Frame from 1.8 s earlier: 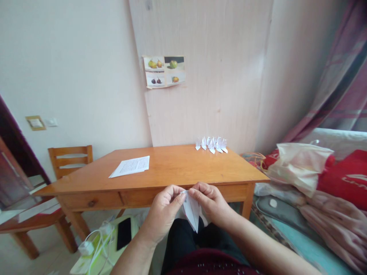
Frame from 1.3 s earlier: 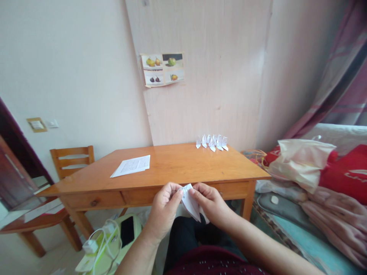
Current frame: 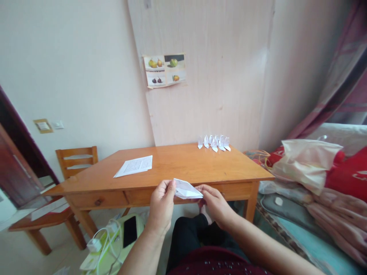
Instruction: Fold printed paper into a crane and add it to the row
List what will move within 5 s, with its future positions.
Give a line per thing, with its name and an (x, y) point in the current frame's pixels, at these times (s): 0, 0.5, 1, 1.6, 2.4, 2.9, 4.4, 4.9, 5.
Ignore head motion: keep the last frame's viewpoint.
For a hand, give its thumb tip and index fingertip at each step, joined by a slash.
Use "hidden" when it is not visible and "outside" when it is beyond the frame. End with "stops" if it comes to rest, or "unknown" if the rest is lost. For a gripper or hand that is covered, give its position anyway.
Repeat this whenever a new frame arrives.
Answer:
white folded paper crane: (186, 189) (188, 184) (191, 180) (192, 180) (199, 184) (198, 188) (194, 184) (191, 181) (191, 182)
left hand: (176, 182)/(179, 186) (178, 182)/(179, 185) (191, 191)/(192, 191) (192, 192)/(193, 195) (197, 196)/(198, 202) (198, 198)/(198, 203) (194, 195)/(197, 196) stops
right hand: (196, 190)/(193, 198) (186, 191)/(185, 201) (196, 182)/(193, 190) (195, 183)/(195, 190) (193, 186)/(194, 192) (202, 173)/(193, 178) (199, 178)/(200, 190) (193, 188)/(192, 199) (193, 188)/(192, 198)

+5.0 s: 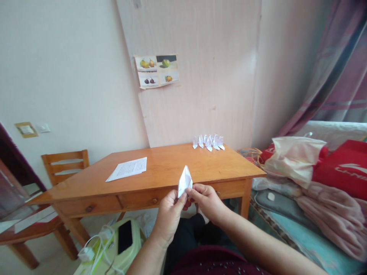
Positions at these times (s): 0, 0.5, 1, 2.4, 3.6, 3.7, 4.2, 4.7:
white folded paper crane: (185, 183) (181, 186) (182, 182) (182, 194) (182, 200) (182, 202) (181, 203) (179, 209)
left hand: (189, 193)/(190, 196) (181, 190)/(180, 193) (182, 191)/(184, 192) (180, 191)/(181, 197) (187, 191)/(198, 193) (185, 190)/(196, 194) (181, 190)/(190, 194) (173, 184)/(181, 188)
right hand: (187, 189)/(186, 199) (186, 190)/(188, 204) (187, 193)/(188, 203) (183, 202)/(185, 211) (183, 213)/(189, 224) (183, 214)/(188, 224) (181, 214)/(185, 226) (181, 220)/(185, 231)

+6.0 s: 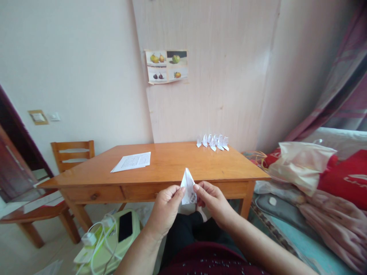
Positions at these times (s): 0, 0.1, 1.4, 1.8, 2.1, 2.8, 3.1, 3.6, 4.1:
white folded paper crane: (188, 188) (190, 189) (198, 187) (201, 191) (202, 192) (192, 182) (193, 182) (192, 182) (189, 181)
left hand: (185, 189)/(189, 195) (187, 189)/(190, 198) (200, 201)/(200, 208) (202, 202)/(201, 211) (203, 204)/(201, 213) (196, 194)/(200, 194) (196, 195)/(201, 195) (196, 194)/(199, 192) (194, 192)/(197, 188)
right hand: (195, 187)/(197, 198) (195, 186)/(197, 196) (196, 186)/(194, 191) (204, 175)/(195, 180) (207, 171)/(198, 179) (199, 187)/(199, 194) (198, 187)/(201, 196) (200, 182)/(201, 189) (196, 189)/(200, 188)

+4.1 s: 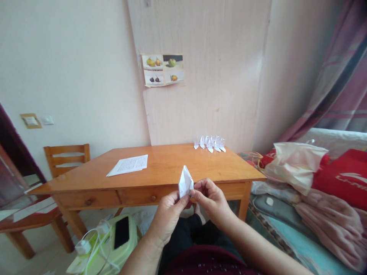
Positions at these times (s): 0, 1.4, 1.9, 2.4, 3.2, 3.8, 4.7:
white folded paper crane: (186, 184) (184, 198) (186, 200) (189, 201) stops
left hand: (191, 195)/(194, 191) (175, 185)/(189, 187) (177, 187)/(189, 189) (182, 191)/(192, 193) (185, 197)/(185, 193) (188, 201)/(187, 190) (186, 194)/(189, 191)
right hand: (193, 191)/(197, 191) (195, 202)/(194, 205) (191, 201)/(196, 198) (194, 195)/(195, 196) (192, 197)/(194, 199) (191, 200)/(190, 195) (195, 192)/(196, 198)

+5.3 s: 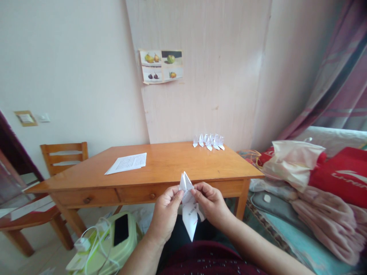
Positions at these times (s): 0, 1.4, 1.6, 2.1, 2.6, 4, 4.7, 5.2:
white folded paper crane: (188, 202) (178, 196) (178, 196) (183, 197) (184, 198) (189, 200) stops
left hand: (185, 191)/(187, 187) (181, 192)/(183, 190) (182, 192)/(183, 190) (181, 189)/(183, 190) (180, 189)/(181, 191) (181, 193)/(184, 195) (182, 197)/(187, 194) (181, 196)/(184, 194)
right hand: (193, 191)/(192, 195) (188, 185)/(191, 197) (187, 184)/(191, 196) (190, 187)/(192, 196) (192, 188)/(192, 195) stops

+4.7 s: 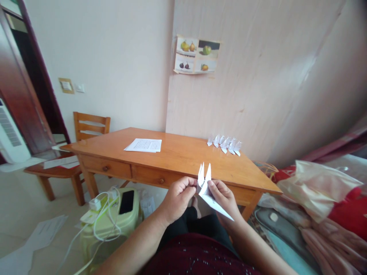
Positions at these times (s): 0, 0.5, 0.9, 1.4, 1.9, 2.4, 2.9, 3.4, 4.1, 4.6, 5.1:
white folded paper crane: (206, 191) (205, 191) (199, 194) (197, 194) (202, 182) (215, 164) (212, 157) (209, 155) (209, 159) stops
left hand: (197, 188)/(203, 187) (197, 187)/(199, 185) (198, 186)/(195, 186) (197, 186)/(194, 188) (196, 175)/(195, 173) (198, 154)/(197, 156) (201, 148)/(200, 149) (207, 152)/(206, 148) (207, 159)/(209, 156) stops
right hand: (210, 183)/(208, 189) (209, 183)/(207, 190) (208, 186)/(206, 192) (205, 188)/(203, 191) (207, 178)/(206, 181) (218, 163)/(220, 166) (215, 155)/(215, 156) (212, 157)/(212, 154) (211, 162)/(213, 160) (212, 159)/(213, 159) (211, 157)/(213, 160)

